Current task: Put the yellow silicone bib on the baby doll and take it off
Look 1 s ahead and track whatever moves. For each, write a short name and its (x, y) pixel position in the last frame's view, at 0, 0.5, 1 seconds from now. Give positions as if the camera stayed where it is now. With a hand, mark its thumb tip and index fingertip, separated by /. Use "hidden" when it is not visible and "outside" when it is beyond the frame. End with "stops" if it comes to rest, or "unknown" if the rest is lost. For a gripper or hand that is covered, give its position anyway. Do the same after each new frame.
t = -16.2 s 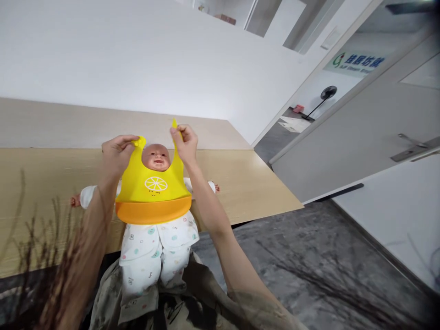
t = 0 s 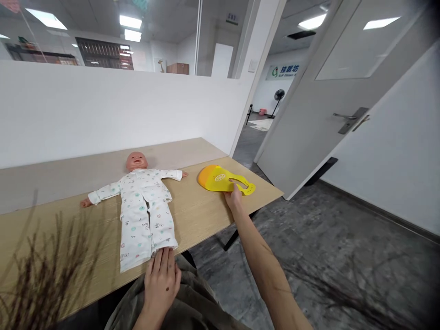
yellow silicone bib with orange pocket: (218, 179) (220, 236) (183, 288)
left hand: (171, 265)/(177, 251) (151, 229)/(158, 224) (101, 277)/(143, 270)
right hand: (232, 178)/(232, 180) (235, 191)/(230, 182) (187, 219)/(175, 202)

